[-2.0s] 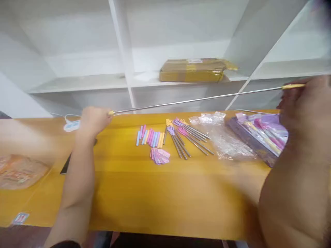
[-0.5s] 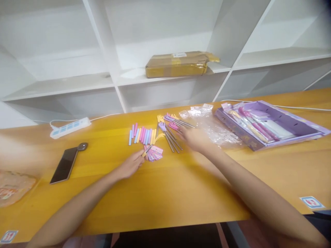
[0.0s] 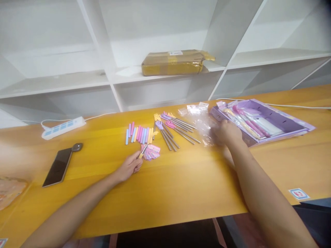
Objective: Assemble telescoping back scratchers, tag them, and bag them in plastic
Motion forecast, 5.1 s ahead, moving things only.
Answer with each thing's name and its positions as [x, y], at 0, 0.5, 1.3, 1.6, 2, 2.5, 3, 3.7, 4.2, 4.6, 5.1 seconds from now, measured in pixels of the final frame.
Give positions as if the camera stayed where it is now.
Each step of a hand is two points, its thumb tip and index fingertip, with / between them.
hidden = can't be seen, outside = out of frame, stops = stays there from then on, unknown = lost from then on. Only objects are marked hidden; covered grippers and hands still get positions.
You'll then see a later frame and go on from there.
yellow telescoping back scratcher: [145, 148] [146, 150] [149, 151] [161, 162] [156, 161] [158, 166] [189, 137] [170, 160] [167, 160] [167, 156] [167, 156]
clear plastic sleeve: hidden [206, 128] [186, 117] [153, 171] [155, 171] [152, 181] [142, 167] [131, 155] [130, 154] stops
left hand: [143, 158]/[142, 161] [144, 158]/[144, 162] [148, 161]/[149, 155] [164, 192]/[164, 182] [161, 186]/[159, 187] [159, 191]/[157, 190] [143, 166]/[146, 169] [138, 155]/[145, 157] [143, 156]/[143, 156] [141, 153]/[140, 155] [145, 156]/[144, 155]
right hand: [214, 128]/[222, 125] [203, 128]/[212, 128] [191, 126]/[190, 128] [156, 165]/[165, 174] [156, 161]/[157, 170] [154, 167]/[160, 176] [191, 130]/[190, 138] [166, 162]/[167, 165] [164, 161]/[162, 159] [167, 157]/[167, 158] [166, 157]/[165, 159]

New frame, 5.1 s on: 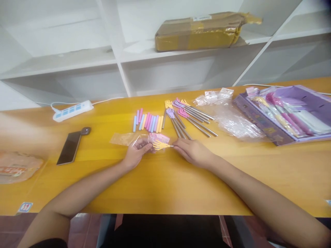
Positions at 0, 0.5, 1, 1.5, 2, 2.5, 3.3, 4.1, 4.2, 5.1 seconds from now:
yellow telescoping back scratcher: [176, 147] [173, 149] [171, 144] [159, 153] [149, 143] [144, 147] [146, 144] [148, 141] [150, 144] [150, 142]
clear plastic sleeve: [136, 141] [137, 142] [135, 140] [141, 149] [118, 136] [131, 139] [140, 138] [143, 138] stops
left hand: [152, 144]/[151, 143] [155, 149]/[155, 147] [148, 145]/[149, 145] [158, 154]/[159, 154] [149, 143]/[153, 143] [162, 163]/[163, 162] [164, 164]/[163, 165] [158, 151]/[159, 155] [161, 154]/[160, 157] [166, 164]/[162, 165]
right hand: [175, 148]/[173, 149] [171, 151]/[169, 153] [174, 145]/[182, 153] [166, 155]/[165, 154] [173, 150]/[169, 153] [164, 170]/[169, 164] [164, 164]/[165, 160] [171, 164]/[166, 164] [170, 165]/[166, 164] [166, 159]/[168, 160]

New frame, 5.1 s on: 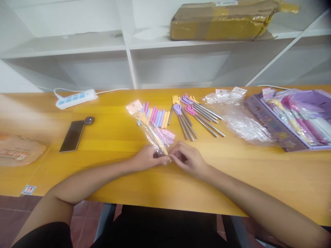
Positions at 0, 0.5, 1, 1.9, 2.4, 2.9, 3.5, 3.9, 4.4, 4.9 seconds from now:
yellow telescoping back scratcher: [155, 136] [155, 138] [157, 140] [159, 160] [170, 194] stops
clear plastic sleeve: [149, 131] [150, 131] [151, 132] [159, 158] [170, 189] stops
left hand: [170, 160]/[165, 161] [169, 160]/[166, 161] [168, 162]/[167, 160] [152, 132]/[154, 128] [166, 152]/[166, 155] [166, 155]/[169, 146] [163, 150]/[163, 143] [163, 154]/[168, 155] [161, 154]/[170, 149] [161, 155]/[169, 150]
right hand: [170, 155]/[172, 156] [175, 153]/[180, 159] [169, 156]/[173, 163] [169, 182]/[181, 182] [175, 152]/[177, 144] [171, 153]/[170, 145] [173, 152]/[168, 148] [181, 139]/[177, 146] [174, 144]/[169, 140] [173, 146]/[166, 141]

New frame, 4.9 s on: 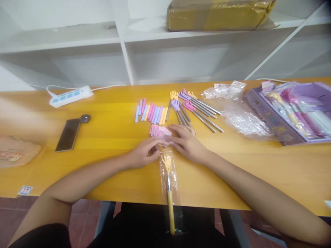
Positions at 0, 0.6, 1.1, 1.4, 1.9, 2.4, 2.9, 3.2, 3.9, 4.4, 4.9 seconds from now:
pink paper tag: hidden [167, 135] [175, 130] [175, 133] [172, 134] [170, 136] [169, 138] [168, 142] [166, 144] stops
left hand: [159, 152]/[168, 147] [160, 152]/[168, 147] [159, 149]/[168, 143] [159, 148]/[167, 141] [158, 148]/[166, 137] [157, 149]/[165, 136] [156, 150]/[166, 137] [156, 151]/[166, 137] [156, 151]/[168, 136] stops
right hand: [172, 142]/[165, 138] [173, 142]/[164, 137] [181, 133]/[178, 131] [181, 136]/[182, 133] [178, 138]/[180, 136] [177, 138]/[178, 138] [176, 140]/[173, 136] [176, 141]/[171, 139] [177, 145]/[168, 142] [177, 146]/[167, 144] [176, 142]/[172, 132]

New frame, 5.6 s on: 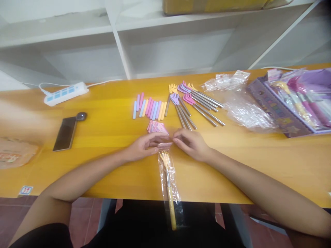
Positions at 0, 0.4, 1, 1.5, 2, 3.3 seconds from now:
left hand: [160, 150]/[168, 137] [161, 146]/[167, 140] [161, 144]/[165, 144] [160, 145]/[162, 145] [161, 147]/[163, 144] [157, 150]/[165, 144]
right hand: [174, 140]/[173, 140] [174, 141]/[169, 141] [173, 143]/[167, 143] [172, 146]/[164, 147] [170, 150]/[162, 148] [174, 153]/[173, 156]

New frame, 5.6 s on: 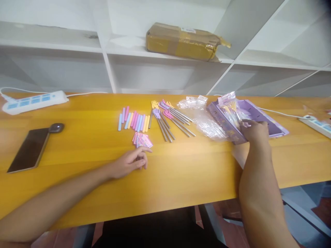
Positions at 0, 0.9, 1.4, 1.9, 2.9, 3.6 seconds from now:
metal scratcher rod with blue claw: hidden hidden [178, 115] [178, 115] [178, 114] [187, 114]
left hand: [146, 161]/[152, 154] [142, 154]/[147, 152] [113, 124]/[118, 123] [117, 128]/[120, 128] [115, 130]/[117, 129] [115, 129]/[117, 128]
right hand: [239, 123]/[244, 121] [254, 119]/[252, 119] [191, 122]/[187, 120] [185, 123]/[182, 124] [186, 124]/[187, 126] [201, 124]/[202, 126]

